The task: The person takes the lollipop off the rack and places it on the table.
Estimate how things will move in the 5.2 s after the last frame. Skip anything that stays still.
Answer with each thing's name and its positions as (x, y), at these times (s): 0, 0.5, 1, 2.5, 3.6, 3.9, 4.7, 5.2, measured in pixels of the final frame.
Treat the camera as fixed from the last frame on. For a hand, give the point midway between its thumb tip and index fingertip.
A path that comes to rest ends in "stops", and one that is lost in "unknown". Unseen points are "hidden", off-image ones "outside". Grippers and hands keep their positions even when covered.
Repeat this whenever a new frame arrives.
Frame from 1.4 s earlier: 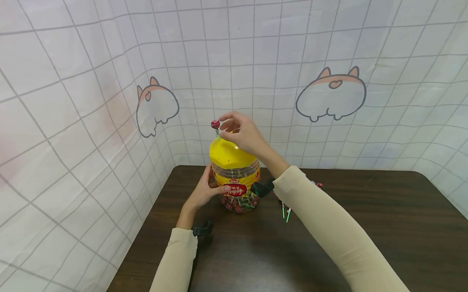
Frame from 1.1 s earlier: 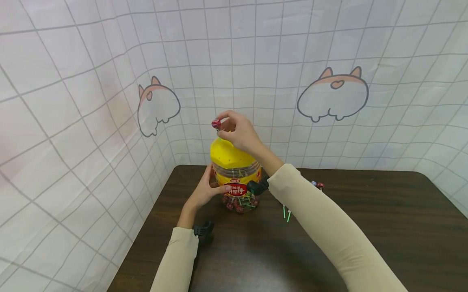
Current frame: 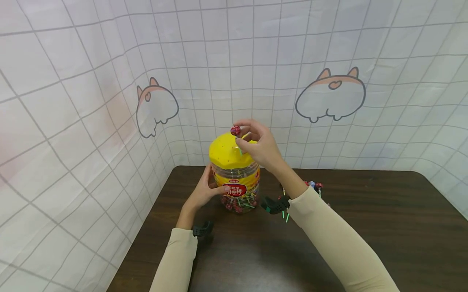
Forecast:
red lollipop with green stick: (236, 132) (255, 150) (274, 165) (329, 177) (334, 192) (331, 193) stops
right hand: (235, 133) (252, 151) (271, 164) (321, 176) (328, 190) (326, 191) (323, 193) (323, 194)

